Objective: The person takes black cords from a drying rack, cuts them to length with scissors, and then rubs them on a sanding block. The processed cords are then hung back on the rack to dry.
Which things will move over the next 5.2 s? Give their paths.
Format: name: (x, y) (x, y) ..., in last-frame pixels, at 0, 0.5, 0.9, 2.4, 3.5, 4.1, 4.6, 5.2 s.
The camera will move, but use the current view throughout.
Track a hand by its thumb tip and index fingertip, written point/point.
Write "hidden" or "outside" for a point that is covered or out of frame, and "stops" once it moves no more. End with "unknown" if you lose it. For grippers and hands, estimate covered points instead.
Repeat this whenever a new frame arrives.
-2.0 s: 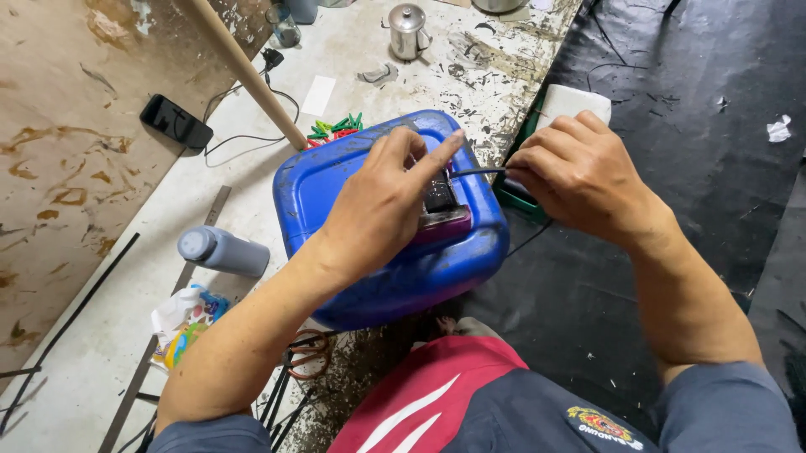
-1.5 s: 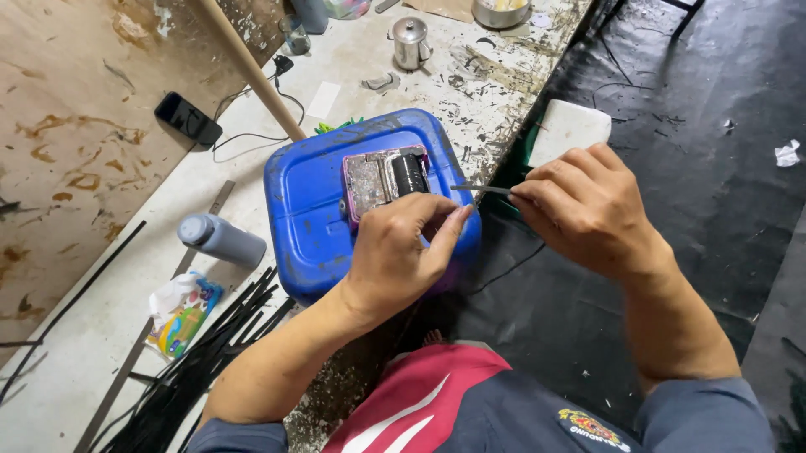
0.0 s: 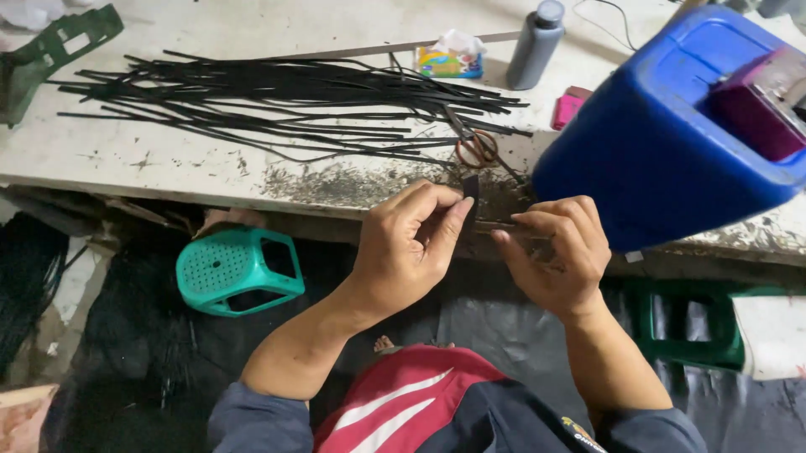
black flat cord: (489, 225) (312, 229) (209, 229) (4, 249) outside outside outside outside
left hand: (466, 202)/(464, 214) (278, 216)/(282, 229) (137, 222)/(144, 231) outside outside outside outside unknown
right hand: (498, 228)/(512, 220) (325, 252)/(343, 239) (254, 255)/(265, 240) (115, 229)/(123, 224) outside outside outside outside

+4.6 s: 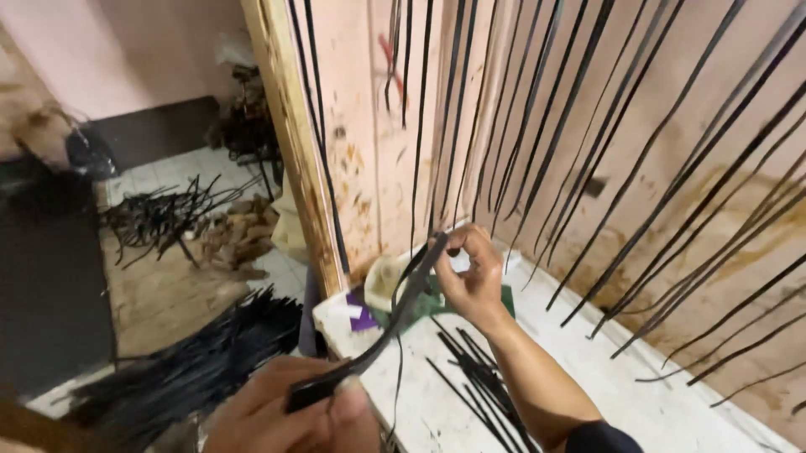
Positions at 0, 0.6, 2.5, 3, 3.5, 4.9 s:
black flat cord: (416, 284) (449, 57) outside outside outside outside
left hand: (345, 370)/(345, 388) outside outside outside outside outside
right hand: (437, 239)/(446, 252) (447, 116)/(457, 132) unknown

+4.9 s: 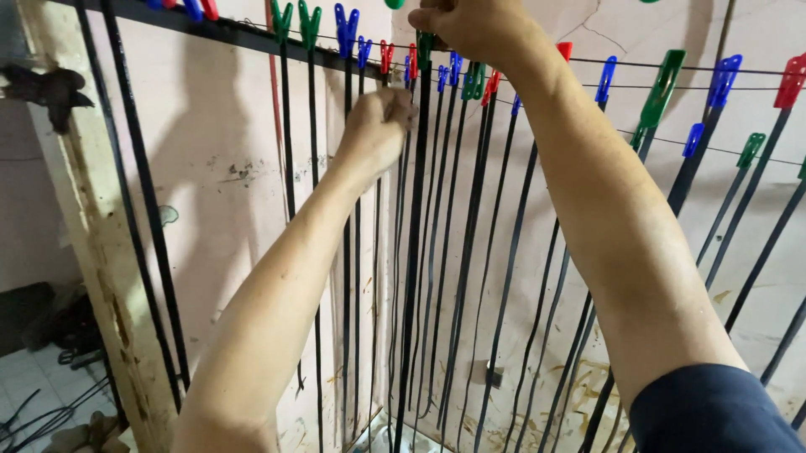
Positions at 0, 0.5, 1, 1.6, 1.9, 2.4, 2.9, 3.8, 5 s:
black flat cord: (413, 252) (389, 253) (378, 266) (396, 301) (396, 301) (396, 301) (396, 301) hidden hidden
green clothespin: (424, 45) (412, 45) (399, 45) (399, 45) (399, 45) hidden hidden hidden hidden
left hand: (406, 111)/(416, 112) (385, 131)/(391, 165) (384, 150)/(388, 145) (446, 236)/(441, 208) (506, 371)/(511, 362) outside outside outside outside

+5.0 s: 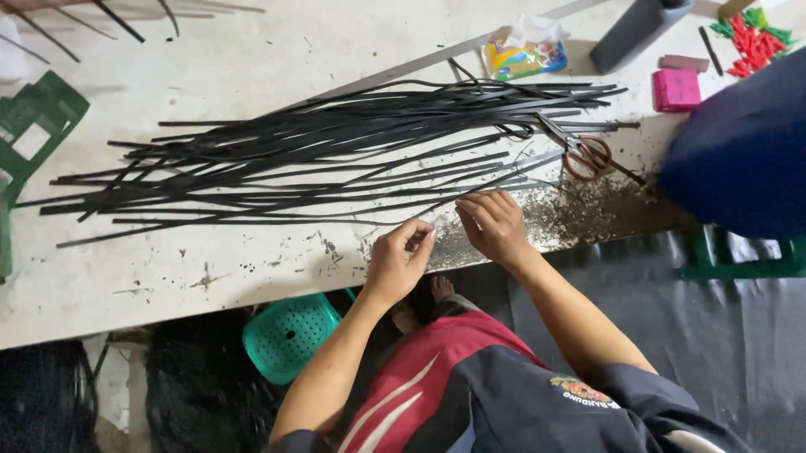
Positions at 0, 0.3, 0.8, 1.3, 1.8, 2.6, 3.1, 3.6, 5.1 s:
black flat cord: hidden hidden hidden hidden (620, 89) (780, 92) outside outside outside
left hand: (434, 235)/(434, 234) (484, 210)/(478, 213) (549, 166)/(547, 172) (563, 156)/(560, 157) (618, 94)/(617, 81) (778, 97)/(789, 74) outside outside outside
right hand: (460, 206)/(456, 206) (515, 181)/(513, 179) (513, 144)/(509, 138) (494, 155)/(493, 150) (623, 94)/(623, 86) (793, 106)/(802, 92) outside outside outside

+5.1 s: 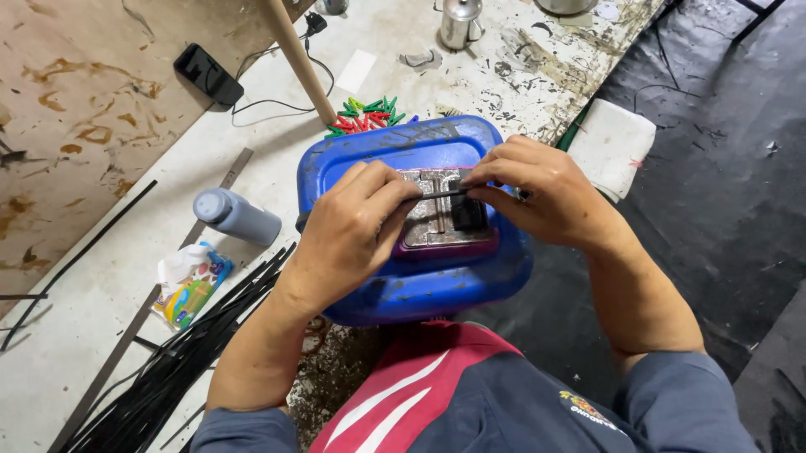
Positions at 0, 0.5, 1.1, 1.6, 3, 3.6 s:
black flat cord: (436, 194) (439, 194) (430, 191) (434, 194) (473, 187) (457, 187)
left hand: (412, 199)/(422, 197) (418, 199)/(427, 189) (404, 196)/(411, 193) (410, 200)/(410, 202) (439, 198)/(441, 203) (446, 198)/(441, 202)
right hand: (466, 189)/(464, 184) (471, 183)/(470, 185) (460, 183)/(460, 183) (462, 185)/(466, 186) (506, 177)/(509, 179) (469, 187)/(472, 182)

